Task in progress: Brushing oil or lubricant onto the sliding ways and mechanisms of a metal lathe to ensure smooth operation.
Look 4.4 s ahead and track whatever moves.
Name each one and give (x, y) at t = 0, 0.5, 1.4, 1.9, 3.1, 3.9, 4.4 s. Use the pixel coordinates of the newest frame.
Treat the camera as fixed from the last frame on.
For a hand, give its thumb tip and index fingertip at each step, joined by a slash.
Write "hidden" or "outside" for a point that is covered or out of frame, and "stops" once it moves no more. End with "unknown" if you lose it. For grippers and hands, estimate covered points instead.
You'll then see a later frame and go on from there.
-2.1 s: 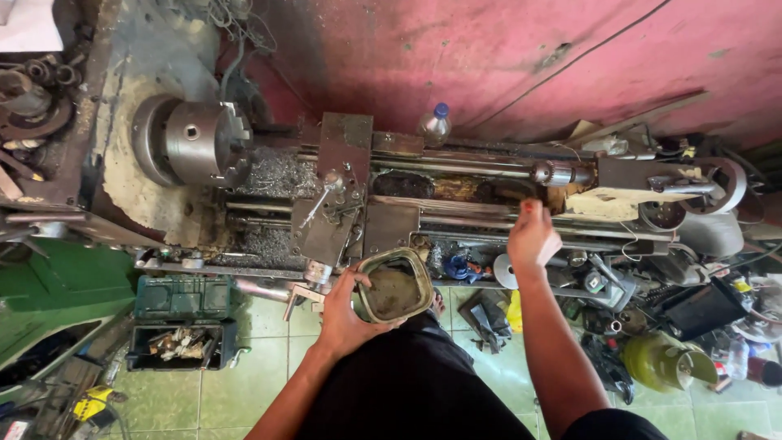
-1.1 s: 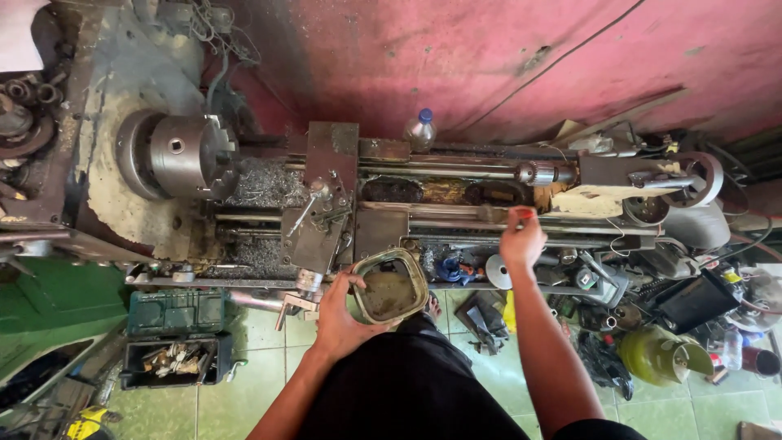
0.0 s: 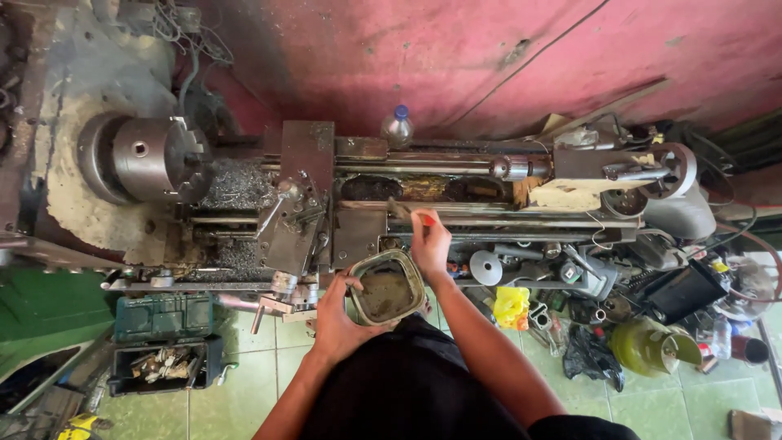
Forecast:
square plastic oil container: (386, 287) (395, 280) (393, 274) (429, 258) (385, 282) (361, 272) (353, 275)
small paintbrush with orange-red handle: (413, 215) (523, 224) (479, 226) (444, 264) (420, 224) (429, 226) (413, 217)
left hand: (393, 324)/(357, 291) (400, 315)/(367, 285) (402, 308)/(365, 280) (432, 292)/(406, 263) (395, 314)/(356, 286) (370, 305)/(332, 278) (358, 306)/(323, 279)
right hand: (414, 217)/(412, 216) (519, 225)/(520, 223) (478, 223)/(475, 223) (446, 266)/(439, 266) (421, 221)/(420, 220) (432, 225)/(430, 225) (416, 217)/(415, 217)

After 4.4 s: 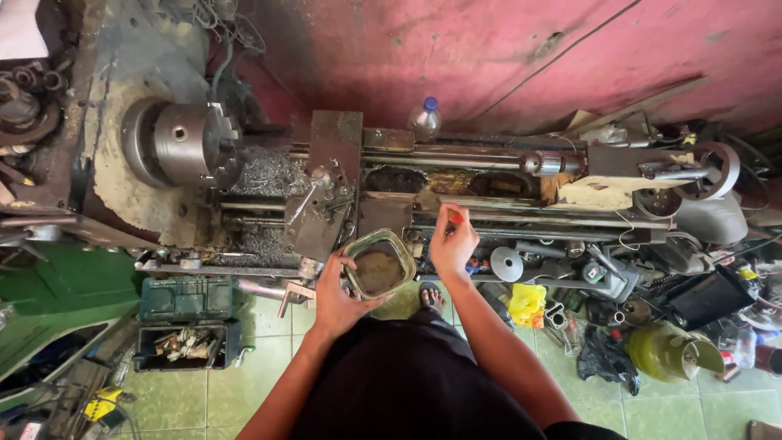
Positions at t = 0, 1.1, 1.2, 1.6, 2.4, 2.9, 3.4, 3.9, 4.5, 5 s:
square plastic oil container: (379, 264) (388, 266) (389, 264) (399, 263) (390, 264) (379, 266) (389, 263) (391, 265) (388, 269) (392, 272)
small paintbrush with orange-red handle: (440, 209) (435, 221) (437, 222) (488, 225) (516, 221) (441, 212) (463, 216) (512, 224) (441, 204) (487, 212)
left hand: (384, 295)/(350, 267) (395, 295)/(362, 271) (395, 294)/(362, 269) (406, 294)/(372, 269) (397, 293)/(363, 268) (387, 296)/(351, 274) (391, 295)/(360, 270) (401, 291)/(366, 268) (397, 301)/(361, 275) (399, 303)/(363, 274)
right hand: (443, 209)/(442, 209) (434, 223)/(433, 222) (436, 225)/(436, 224) (487, 225)/(486, 226) (517, 219)/(514, 220) (454, 208)/(453, 210) (469, 214)/(468, 215) (520, 224)/(521, 221) (441, 204)/(438, 202) (481, 211)/(481, 212)

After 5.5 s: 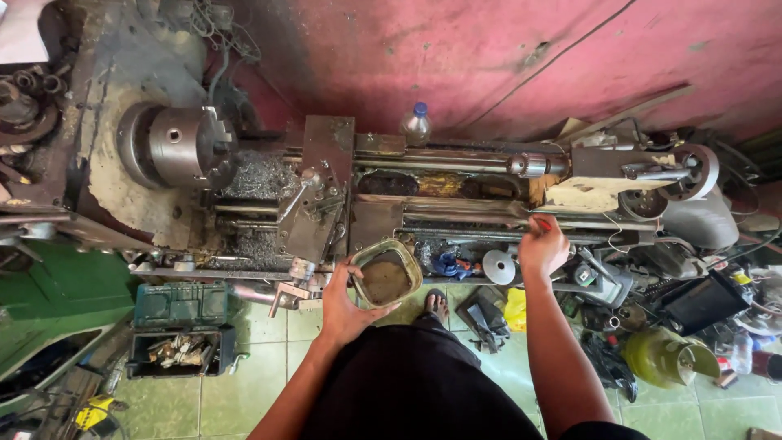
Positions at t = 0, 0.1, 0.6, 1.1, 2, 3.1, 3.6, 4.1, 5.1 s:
square plastic oil container: (386, 274) (385, 272) (373, 276) (375, 271) (371, 268) (387, 263) (384, 267) (378, 269) (389, 276)
small paintbrush with orange-red handle: (530, 220) (529, 219) (433, 201) (472, 208) (419, 190) (518, 214) (409, 184) (417, 191) (473, 197)
left hand: (394, 308)/(357, 277) (391, 307)/(357, 278) (380, 308)/(346, 282) (380, 301)/(350, 274) (380, 299)/(342, 273) (391, 294)/(361, 266) (389, 302)/(353, 272) (384, 303)/(348, 274) (391, 310)/(358, 277)
right hand: (534, 221)/(532, 221) (534, 221)/(531, 220) (432, 199)/(433, 201) (473, 206)/(474, 213) (427, 187)/(426, 188) (522, 217)/(521, 216) (412, 181)/(410, 182) (413, 189)/(417, 194) (475, 193)/(473, 195)

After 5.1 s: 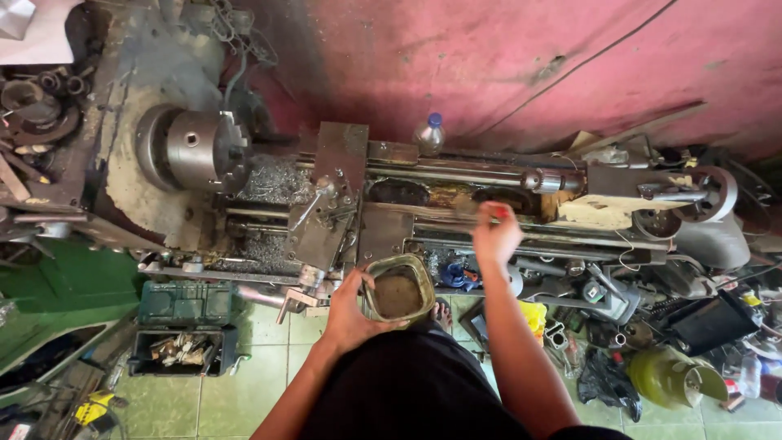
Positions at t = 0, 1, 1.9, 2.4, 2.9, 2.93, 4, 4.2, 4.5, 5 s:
square plastic oil container: (398, 288) (401, 288) (398, 290) (396, 292) (402, 294) (403, 293) (408, 296) stops
small paintbrush with orange-red handle: (485, 211) (483, 217) (449, 208) (482, 222) (533, 229) (533, 229) (525, 246) (540, 241) (455, 223) (518, 224)
left hand: (400, 323)/(368, 288) (401, 324)/(373, 287) (402, 326)/(371, 288) (399, 326)/(368, 292) (401, 328)/(373, 291) (401, 328)/(374, 291) (407, 329)/(382, 293) stops
right hand: (487, 207)/(485, 209) (482, 218)/(486, 217) (449, 206)/(451, 206) (486, 222)/(487, 221) (533, 228)/(534, 230) (530, 228)/(531, 230) (531, 244)/(532, 248) (547, 238)/(548, 242) (456, 221)/(457, 222) (520, 223)/(522, 226)

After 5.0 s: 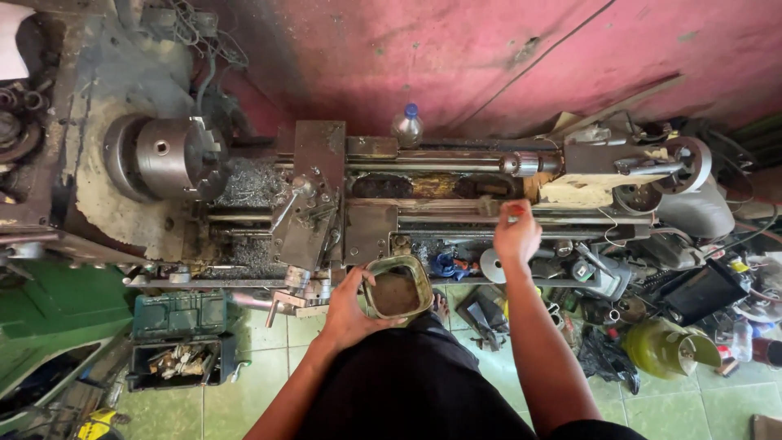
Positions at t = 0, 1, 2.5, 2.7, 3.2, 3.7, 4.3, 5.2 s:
square plastic oil container: (397, 288) (394, 286) (384, 286) (392, 284) (390, 283) (380, 286) (384, 286) (392, 281)
small paintbrush with orange-red handle: (501, 209) (437, 199) (417, 190) (465, 193) (439, 195) (430, 194) (453, 191) (487, 204)
left hand: (398, 321)/(371, 285) (395, 321)/(367, 286) (385, 322)/(355, 286) (394, 321)/(366, 283) (392, 319)/(363, 283) (384, 321)/(352, 286) (387, 323)/(357, 286) (393, 316)/(365, 280)
right hand: (503, 208)/(505, 210) (437, 197)/(437, 198) (415, 187)/(419, 190) (469, 188)/(469, 192) (437, 198)/(437, 197) (424, 194)/(430, 195) (454, 188)/(456, 190) (490, 201)/(492, 203)

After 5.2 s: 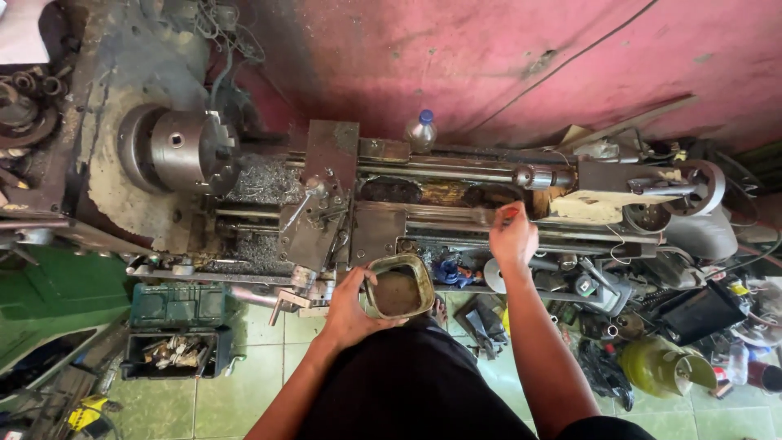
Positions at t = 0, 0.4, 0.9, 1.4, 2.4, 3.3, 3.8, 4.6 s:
small paintbrush with orange-red handle: (496, 215) (458, 216) (470, 228) (464, 230) (420, 195) (389, 192) (420, 172) (452, 198)
right hand: (500, 212)/(501, 214) (462, 212)/(463, 212) (475, 228)/(476, 229) (455, 222)/(457, 224) (420, 194)/(424, 194) (385, 192)/(387, 191) (418, 176)/(420, 177) (454, 192)/(456, 194)

